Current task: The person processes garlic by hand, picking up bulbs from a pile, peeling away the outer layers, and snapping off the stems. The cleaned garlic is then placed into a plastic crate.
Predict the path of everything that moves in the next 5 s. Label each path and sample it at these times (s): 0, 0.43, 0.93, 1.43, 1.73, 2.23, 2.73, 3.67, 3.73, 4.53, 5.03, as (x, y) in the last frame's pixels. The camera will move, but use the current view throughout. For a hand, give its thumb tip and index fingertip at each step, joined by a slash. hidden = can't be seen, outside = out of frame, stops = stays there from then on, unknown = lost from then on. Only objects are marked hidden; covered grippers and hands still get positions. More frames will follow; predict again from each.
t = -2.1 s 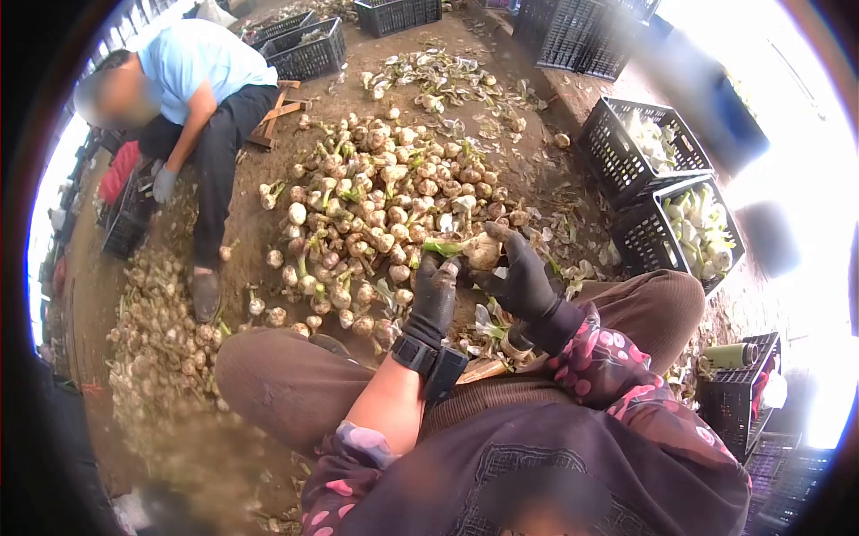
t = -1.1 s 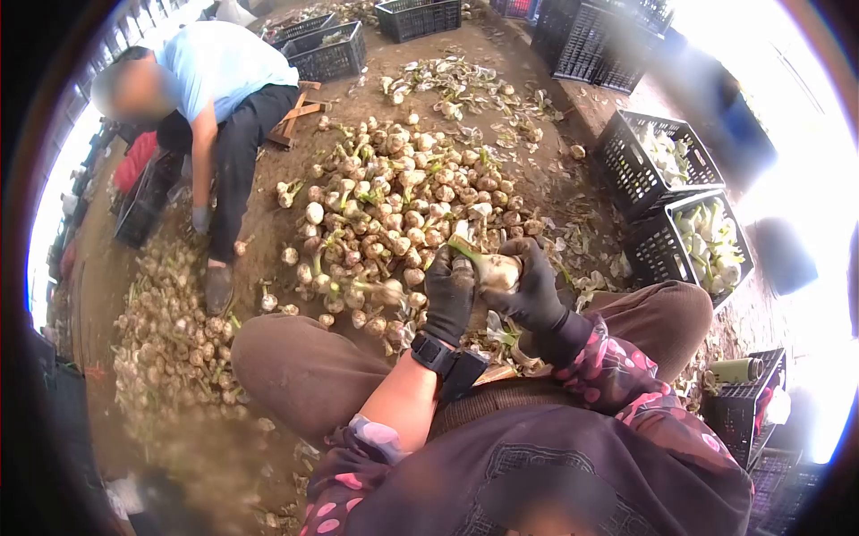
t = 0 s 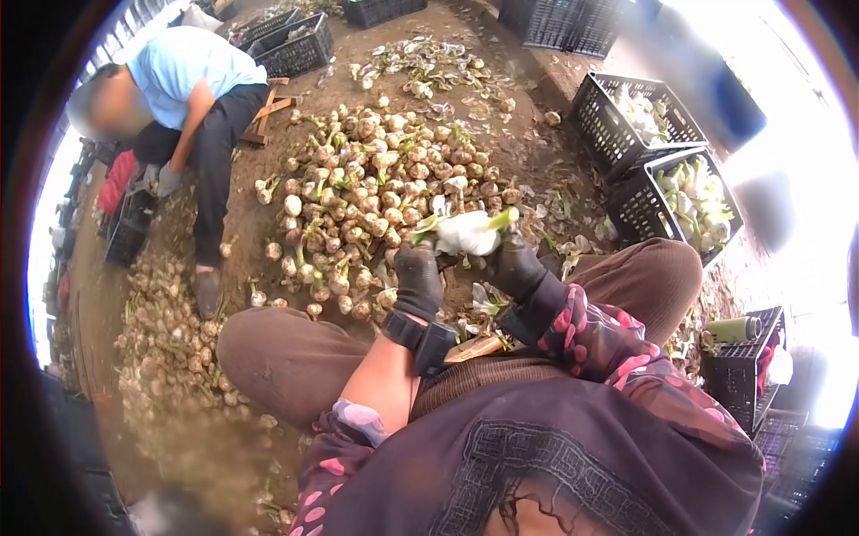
large garlic bulb with green stem: (470, 233) (450, 254) (457, 232) (467, 234) (460, 231) (487, 236) (501, 235) (592, 208) (644, 192) (723, 239) hidden
left hand: (440, 234)/(447, 225) (483, 307)/(487, 284) (466, 252)/(451, 223) (460, 254)/(453, 223) (461, 254)/(437, 214) (467, 266)/(473, 230) (467, 256)/(484, 253) (507, 285)/(515, 279) (510, 282)/(520, 276) (452, 251)/(493, 254) (455, 265)/(491, 271)
right hand: (497, 218)/(474, 220) (485, 244)/(456, 224) (481, 233)/(488, 228) (495, 242)/(498, 248) (471, 242)/(484, 239) (489, 225)/(491, 227) (499, 230)/(501, 221) (556, 206)/(552, 198) (615, 183)/(611, 177) (480, 246)/(472, 227) (473, 247)/(466, 235)

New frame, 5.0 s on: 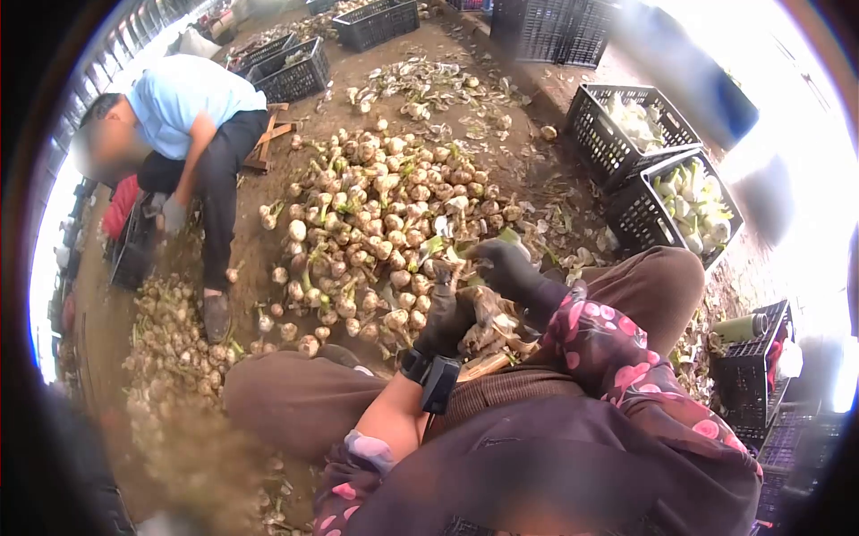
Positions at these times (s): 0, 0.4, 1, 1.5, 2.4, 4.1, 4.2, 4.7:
garlic bulb with long green stem: hidden hidden hidden hidden (403, 310) (422, 269) (427, 277) (445, 254)
left hand: (458, 285)/(493, 290) (432, 275)/(483, 319) (401, 282)/(457, 305) (430, 319)/(457, 329) (452, 334)/(464, 330) (406, 285)/(412, 272) (415, 286)/(420, 273) (464, 337)/(452, 313)
right hand: (475, 266)/(468, 255) (455, 281)/(448, 282) (422, 299)/(408, 292) (406, 283)/(418, 280) (405, 312)/(401, 300) (427, 271)/(427, 262) (436, 261)/(427, 257) (473, 234)/(446, 234)

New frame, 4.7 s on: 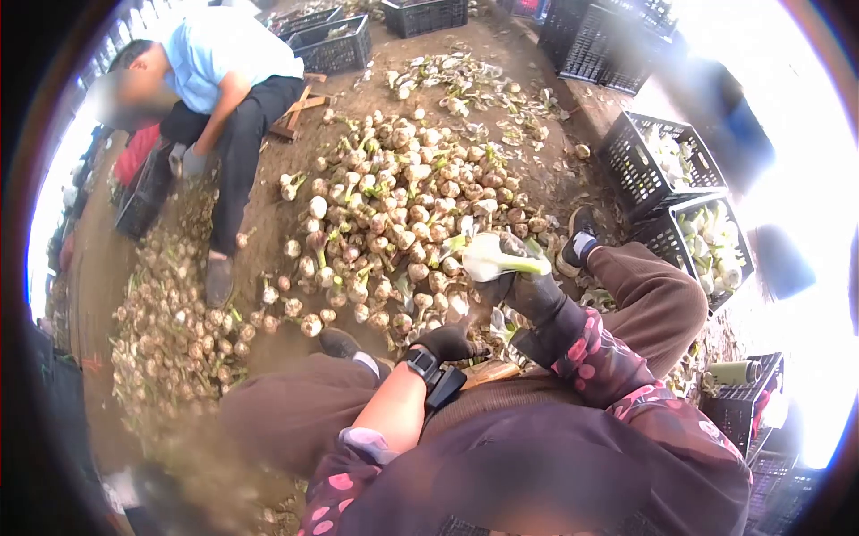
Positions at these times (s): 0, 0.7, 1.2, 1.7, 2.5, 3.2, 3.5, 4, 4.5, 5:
garlic bulb with long green stem: (485, 257) (462, 271) (461, 275) (468, 269) (490, 296) (653, 248) hidden hidden hidden hidden
small garlic bulb with green stem: hidden hidden hidden hidden hidden hidden hidden (407, 301) (426, 264) (441, 282)
left hand: (479, 341)/(469, 315) (468, 304)/(446, 259) (469, 310)/(450, 262) (459, 303)/(465, 276) (483, 298)/(489, 280) (506, 326)/(511, 326) (496, 296)/(504, 289) (453, 301)/(477, 290) (417, 292)/(416, 276) (423, 282)/(430, 277)
right hand: (517, 242)/(489, 237) (468, 293)/(483, 272) (463, 295)/(483, 290) (493, 264)/(495, 271) (518, 269)/(513, 267) (641, 236)/(638, 234) (580, 249)/(573, 240) (412, 314)/(405, 296) (413, 259)/(411, 257) (439, 299)/(436, 262)

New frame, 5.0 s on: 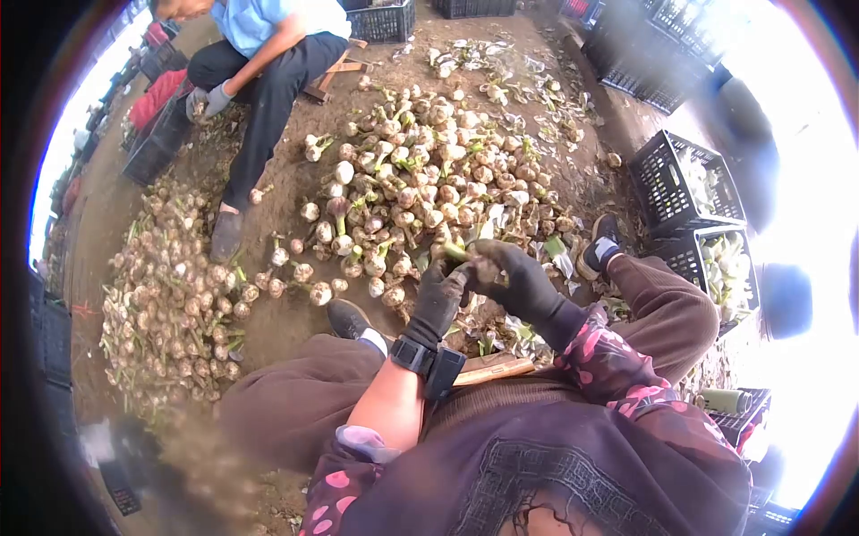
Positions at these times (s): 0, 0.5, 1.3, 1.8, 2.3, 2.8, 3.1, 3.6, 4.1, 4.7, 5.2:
small garlic bulb with green stem: (482, 267) (479, 274) (487, 266) (486, 277) (477, 269) (513, 253) (527, 239) (494, 251) (477, 266) (479, 268) (481, 272)
left hand: (463, 265)/(470, 260) (467, 274)/(472, 262) (476, 279)/(480, 241) (475, 279)/(477, 250) (469, 280)/(473, 259) (487, 304)/(497, 305) (468, 336)/(478, 317) (484, 275)/(483, 251) (484, 282)/(478, 259) (487, 298)/(469, 258) (472, 296)/(467, 258)
right hand: (477, 284)/(481, 246) (476, 295)/(474, 251) (491, 257)/(483, 253) (474, 292)/(476, 253) (485, 268)/(476, 258) (514, 239)/(502, 245) (555, 213)/(529, 208) (511, 272)/(513, 254) (495, 280)/(496, 268) (499, 270)/(504, 266) (494, 280)/(505, 275)

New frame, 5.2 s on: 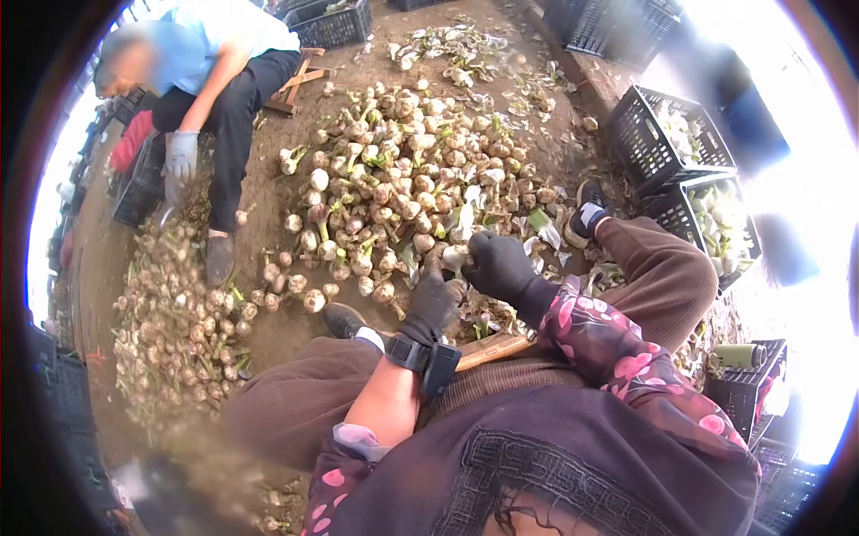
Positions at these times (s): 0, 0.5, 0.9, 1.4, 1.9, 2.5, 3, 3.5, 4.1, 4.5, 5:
small garlic bulb with green stem: (455, 256) (473, 262) (483, 255) (475, 254) (442, 244) (483, 256) (682, 207) hidden hidden hidden hidden
large pale garlic bulb with stem: (319, 178) (319, 178) (319, 178) (319, 178) (319, 178) (319, 178) (319, 178) (319, 178) (315, 182) (377, 233) (443, 270)
left hand: (451, 281)/(440, 244) (465, 292)/(470, 250) (477, 284)/(478, 246) (445, 248)/(476, 262) (407, 237)/(453, 230) (455, 237)/(499, 248) (508, 276)/(520, 275) (443, 257)/(451, 253) (387, 266)/(389, 258) (354, 251)/(362, 245) (429, 253)/(434, 258)
right hand: (468, 262)/(479, 255) (487, 242)/(496, 233) (508, 224)/(495, 237) (466, 265)/(472, 252) (512, 249)/(517, 245) (500, 242)/(494, 224) (682, 188)/(679, 193) (480, 187)/(477, 172) (316, 194)/(313, 175) (374, 249)/(366, 218) (431, 263)/(445, 266)

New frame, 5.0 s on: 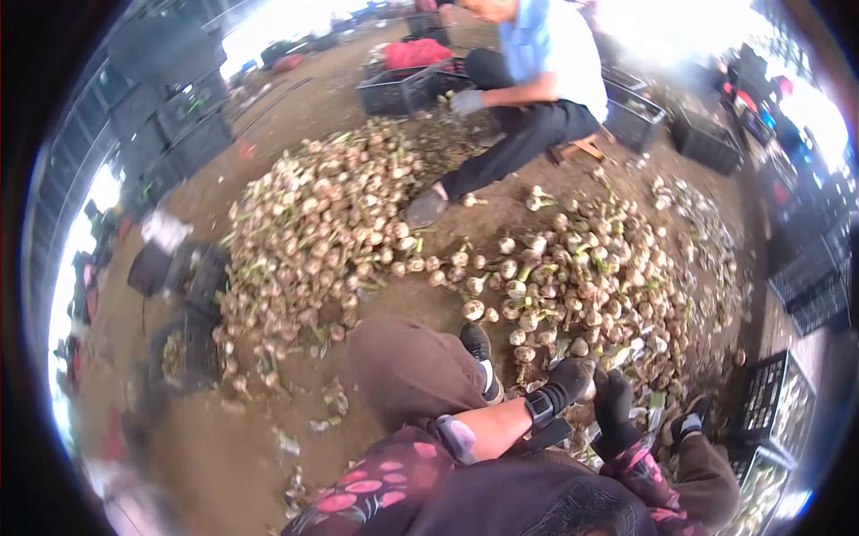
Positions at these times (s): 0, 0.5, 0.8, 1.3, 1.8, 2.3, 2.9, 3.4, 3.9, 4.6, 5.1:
large pale garlic bulb with stem: (593, 379) (614, 368) (644, 388) (639, 389) (646, 389) (642, 391) (662, 396) (638, 380) stops
left hand: (595, 361)/(591, 366) (605, 351)/(624, 357) (635, 378)/(634, 378) (632, 379)/(639, 359) (626, 373)/(635, 363) (638, 389)/(654, 383) (595, 411)/(592, 408) (632, 397)/(640, 372) (626, 394)/(640, 351) (622, 398)/(640, 356) (625, 391)/(635, 355)
right hand: (598, 369)/(602, 379) (648, 397)/(655, 399) (632, 400)/(653, 375) (624, 399)/(649, 377) (633, 397)/(660, 377) (632, 392)/(640, 376) (678, 393)/(674, 373) (645, 393)/(656, 376) (655, 389)/(653, 398) (643, 384)/(649, 390) (645, 389)/(641, 395)

